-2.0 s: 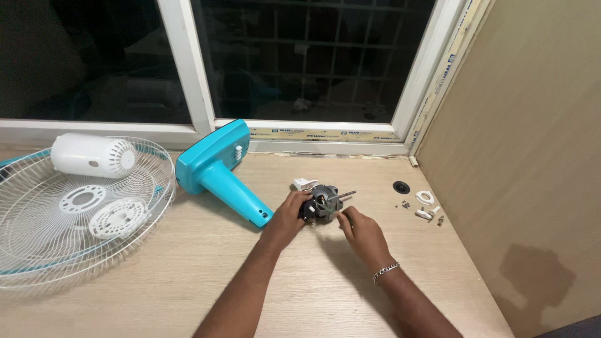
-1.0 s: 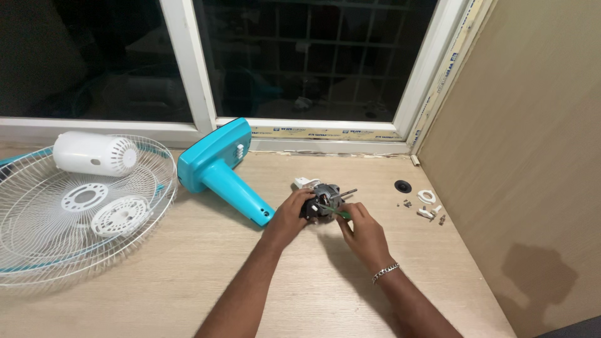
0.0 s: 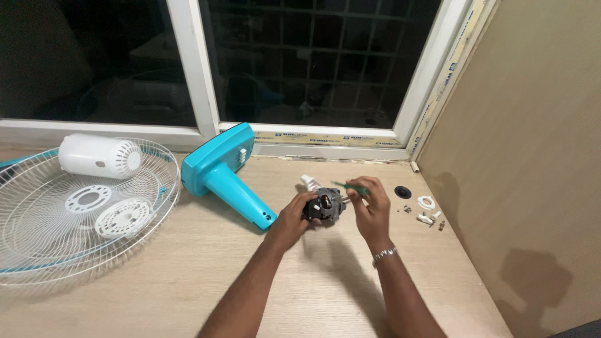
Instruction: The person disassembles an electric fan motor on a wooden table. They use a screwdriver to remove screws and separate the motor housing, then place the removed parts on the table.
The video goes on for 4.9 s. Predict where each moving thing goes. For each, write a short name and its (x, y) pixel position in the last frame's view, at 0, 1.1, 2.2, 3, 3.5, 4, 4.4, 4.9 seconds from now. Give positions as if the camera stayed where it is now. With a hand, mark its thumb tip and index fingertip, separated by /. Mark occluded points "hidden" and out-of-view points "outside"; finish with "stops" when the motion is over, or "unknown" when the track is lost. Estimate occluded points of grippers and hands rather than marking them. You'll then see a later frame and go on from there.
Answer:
grey metal fan motor: (324, 207) (315, 195) stops
green-handled screwdriver: (353, 188) (331, 212) (320, 209) stops
left hand: (316, 221)/(316, 194) (310, 211)/(302, 189) stops
right hand: (347, 191)/(349, 184) (325, 213)/(331, 208) (323, 213)/(322, 199) (328, 214)/(323, 197) (325, 217)/(321, 201) (328, 217)/(324, 201) stops

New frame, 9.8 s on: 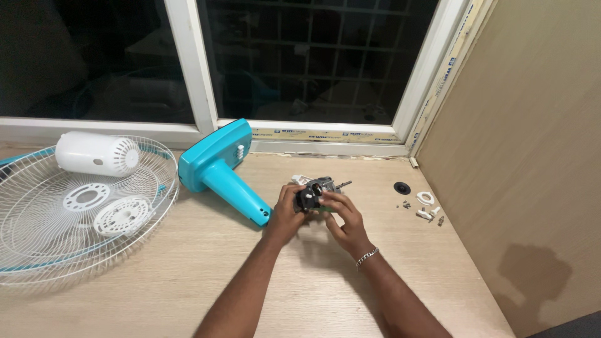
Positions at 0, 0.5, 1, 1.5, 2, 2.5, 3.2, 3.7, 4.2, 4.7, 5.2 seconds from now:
green-handled screwdriver: (325, 208) (328, 209) (351, 200) (348, 201) (346, 202) (344, 204) (348, 198) (342, 204) stops
left hand: (313, 211)/(303, 187) (311, 211)/(302, 187) (319, 216)/(308, 192) (319, 219)/(315, 192) (315, 208)/(310, 190) (316, 208)/(311, 190) (314, 203)/(305, 194) (300, 197)/(298, 192) (307, 200)/(306, 195) (312, 202)/(306, 196) (312, 203)/(306, 197)
right hand: (326, 215)/(323, 203) (327, 213)/(324, 197) (344, 195)/(343, 191) (321, 225)/(333, 189) (321, 221)/(337, 185) (333, 205)/(336, 188) (350, 199)/(345, 197) (339, 203)/(347, 198) (333, 207)/(342, 203) (328, 210)/(340, 197) (329, 210)/(341, 200)

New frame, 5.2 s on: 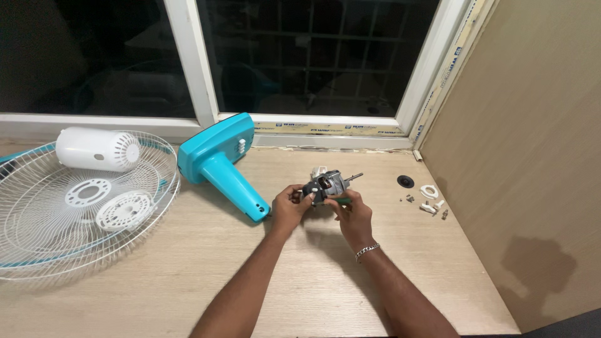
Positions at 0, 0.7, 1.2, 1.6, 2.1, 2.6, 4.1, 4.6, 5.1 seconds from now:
green-handled screwdriver: (340, 200) (340, 201) (334, 198) (319, 195) (319, 189) (321, 194) stops
right hand: (329, 203)/(341, 193) (328, 203)/(342, 193) (324, 202)/(335, 186) (317, 199)/(314, 184) (318, 195)/(319, 175) (315, 202)/(322, 186) (320, 198)/(321, 177) (323, 197)/(322, 177) (325, 199)/(323, 188)

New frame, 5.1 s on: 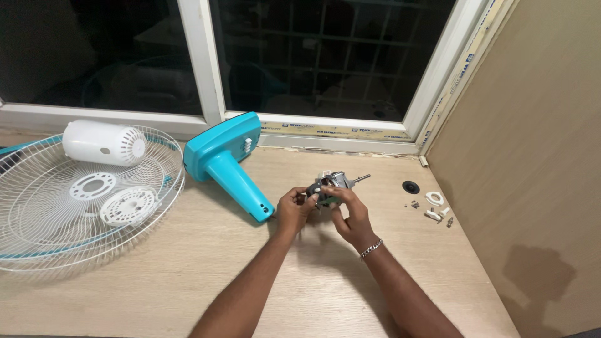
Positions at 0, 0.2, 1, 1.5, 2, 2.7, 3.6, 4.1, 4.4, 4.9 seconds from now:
green-handled screwdriver: (331, 199) (335, 198) (336, 198) (334, 191) (344, 214) (360, 233) (333, 221) stops
right hand: (331, 203)/(330, 192) (328, 199)/(329, 185) (329, 200)/(331, 183) (330, 199)/(333, 176) (337, 219)/(344, 204) (344, 222)/(329, 219) (321, 207)/(313, 212) stops

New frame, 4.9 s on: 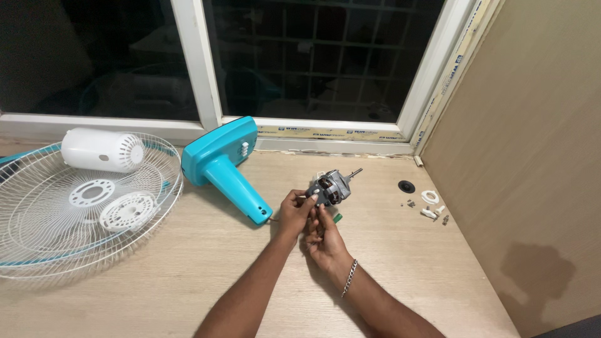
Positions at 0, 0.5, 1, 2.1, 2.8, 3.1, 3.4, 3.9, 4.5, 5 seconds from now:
grey metal fan motor: (329, 189) (327, 190) (330, 203) (332, 197) stops
green-handled screwdriver: (335, 220) (344, 219) (344, 204) (351, 202) (357, 201) (372, 200) (368, 205) (355, 207) (345, 216) (344, 219)
left hand: (314, 198)/(310, 196) (311, 196)/(308, 192) (324, 205)/(318, 192) (325, 208)/(320, 206) (315, 205)/(317, 202) (318, 205)/(319, 199) (325, 211)/(320, 203) (323, 205)/(320, 201) (321, 207)/(318, 203) (321, 210)/(319, 206)
right hand: (322, 207)/(313, 214) (327, 212)/(324, 219) (321, 231)/(340, 194) (333, 209)/(349, 187) (338, 209)/(350, 186) (344, 216)/(355, 198) (353, 198)/(355, 199) (344, 206)/(341, 202) (332, 213)/(337, 208) (332, 212)/(338, 215)

